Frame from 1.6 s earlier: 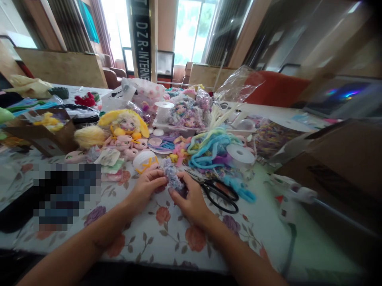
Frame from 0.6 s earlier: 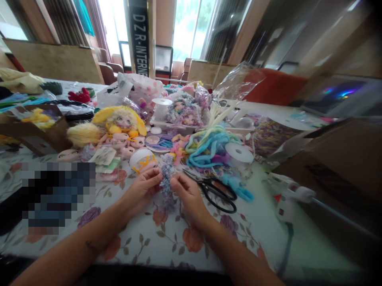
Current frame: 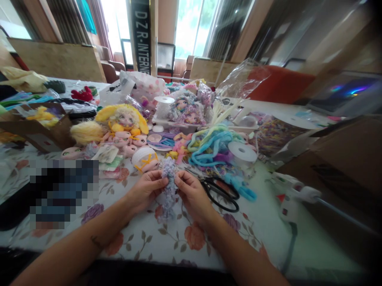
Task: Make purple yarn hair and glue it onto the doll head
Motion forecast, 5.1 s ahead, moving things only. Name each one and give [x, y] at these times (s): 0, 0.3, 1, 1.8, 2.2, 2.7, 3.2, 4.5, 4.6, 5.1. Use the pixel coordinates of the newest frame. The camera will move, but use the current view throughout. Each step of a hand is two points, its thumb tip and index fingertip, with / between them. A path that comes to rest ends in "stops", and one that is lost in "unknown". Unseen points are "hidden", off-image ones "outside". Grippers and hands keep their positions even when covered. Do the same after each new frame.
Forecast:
left hand: [171, 179]/[170, 177] [169, 173]/[169, 179] [164, 167]/[167, 173] [166, 172]/[163, 174] [170, 176]/[167, 179] [169, 175]/[168, 181] [175, 183]/[168, 186] [169, 175]/[163, 180] [169, 176]/[163, 180] [168, 173]/[164, 180]
right hand: [173, 177]/[177, 183] [175, 175]/[177, 182] [176, 174]/[180, 179] [170, 179]/[176, 184] [170, 179]/[176, 184] [176, 173]/[179, 180] [175, 175]/[178, 181] [170, 182]/[174, 188] [171, 180]/[175, 187] [171, 184]/[174, 190]

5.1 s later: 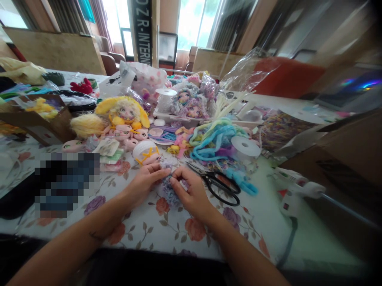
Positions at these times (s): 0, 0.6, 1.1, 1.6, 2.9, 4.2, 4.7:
left hand: [170, 166]/[166, 173] [168, 167]/[165, 172] [169, 172]/[167, 174] [169, 167]/[167, 167] [175, 175]/[174, 175] [178, 185]/[178, 176] [171, 176]/[166, 175]
right hand: [172, 177]/[175, 183] [169, 174]/[170, 176] [174, 172]/[177, 181] [173, 172]/[176, 176] stops

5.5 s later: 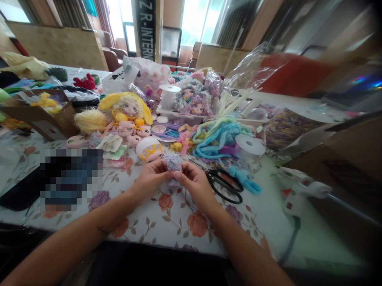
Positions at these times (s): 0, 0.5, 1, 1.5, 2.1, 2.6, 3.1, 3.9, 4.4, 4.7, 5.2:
fluffy purple yarn piece: [174, 166] [174, 165] [171, 165] [176, 164] [179, 164] [182, 166] [178, 170] [164, 161] [168, 160] stops
black-handled scissors: [216, 179] [216, 179] [216, 179] [216, 179] [216, 179] [216, 179] [216, 179] [212, 180] [200, 199] [196, 195] [194, 195]
left hand: [178, 172]/[175, 169] [173, 165]/[169, 167] [170, 160]/[165, 165] [175, 170]/[169, 161] [177, 174]/[173, 163] [165, 153]/[173, 155] [176, 180]/[177, 152] [165, 155]/[164, 147] [167, 159]/[164, 146] stops
right hand: [175, 170]/[178, 173] [170, 174]/[176, 174] [177, 169]/[181, 168] [178, 168]/[180, 170] [176, 168]/[179, 166] [193, 168]/[188, 165] [190, 156]/[190, 149] [220, 187]/[221, 186] [203, 209]/[201, 217] [188, 199]/[195, 211] [188, 199]/[195, 210]

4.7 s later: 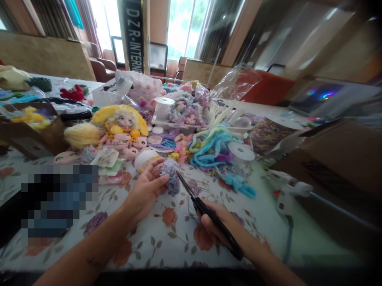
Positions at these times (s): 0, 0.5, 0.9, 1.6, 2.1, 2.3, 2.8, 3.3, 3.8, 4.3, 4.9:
fluffy purple yarn piece: [171, 176] [170, 176] [167, 176] [161, 176] [161, 176] stops
black-handled scissors: [204, 210] [202, 209] [200, 209] [195, 210] stops
left hand: [170, 173]/[165, 158] [170, 172]/[165, 159] [170, 172]/[163, 158] [166, 171]/[159, 165] stops
right hand: [198, 215]/[202, 225] [197, 215]/[202, 224] [189, 214]/[200, 221] [185, 221]/[194, 225] [181, 221]/[193, 224] [181, 221]/[192, 225] [180, 223]/[193, 225] [180, 223]/[192, 224] [181, 220]/[189, 223] [184, 227]/[191, 225] [183, 225]/[193, 224]

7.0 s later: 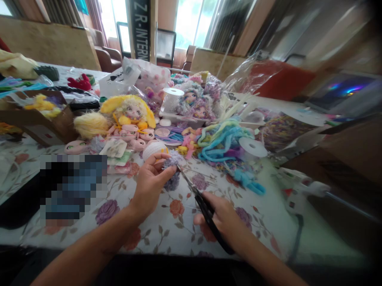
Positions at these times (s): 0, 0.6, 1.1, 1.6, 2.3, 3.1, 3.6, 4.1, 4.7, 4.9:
fluffy purple yarn piece: [172, 171] [172, 171] [173, 171] [170, 171] [176, 170] [175, 165] [178, 167] [185, 164] [190, 169] [189, 169]
black-handled scissors: [203, 205] [204, 205] [204, 206] [206, 206] [200, 192] [198, 190] [197, 191] [215, 209] [224, 218] [220, 215]
left hand: [177, 165]/[170, 157] [177, 165]/[170, 157] [177, 165]/[170, 157] [176, 162]/[167, 155] [181, 165]/[174, 157] [172, 167]/[173, 148] [178, 165]/[177, 152] [174, 165]/[175, 151] [181, 163]/[181, 162] [180, 162]/[177, 164]
right hand: [188, 213]/[203, 212] [191, 215]/[203, 216] [188, 213]/[201, 217] [195, 216]/[207, 216] [201, 181]/[196, 179] [192, 242]/[187, 236] [202, 197]/[201, 188] [216, 215]/[221, 217] [235, 225]/[219, 240] [229, 223]/[221, 239]

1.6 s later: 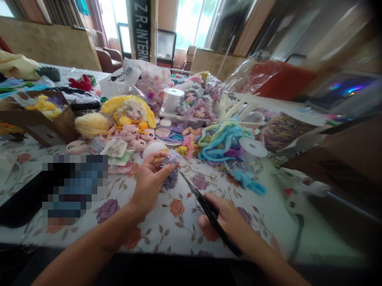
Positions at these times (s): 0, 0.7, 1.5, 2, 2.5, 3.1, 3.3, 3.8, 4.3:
fluffy purple yarn piece: [171, 171] [176, 170] [176, 165] [179, 167] [185, 164] [190, 169] stops
black-handled scissors: [206, 206] [201, 191] [198, 190] [198, 191] [215, 209] [223, 217] [220, 214] [216, 213] [212, 213]
left hand: [176, 162]/[167, 155] [181, 165]/[174, 157] [172, 167]/[173, 148] [178, 164]/[177, 152] [174, 165]/[175, 150] [181, 163]/[181, 162] [180, 162]/[178, 164] [185, 173]/[179, 165] [183, 168]/[178, 166]
right hand: [195, 215]/[207, 216] [201, 181]/[196, 179] [192, 241]/[187, 235] [203, 197]/[201, 188] [216, 215]/[221, 217] [235, 224]/[219, 239] [228, 222]/[221, 238] [219, 216]/[217, 237] [214, 215]/[217, 243]

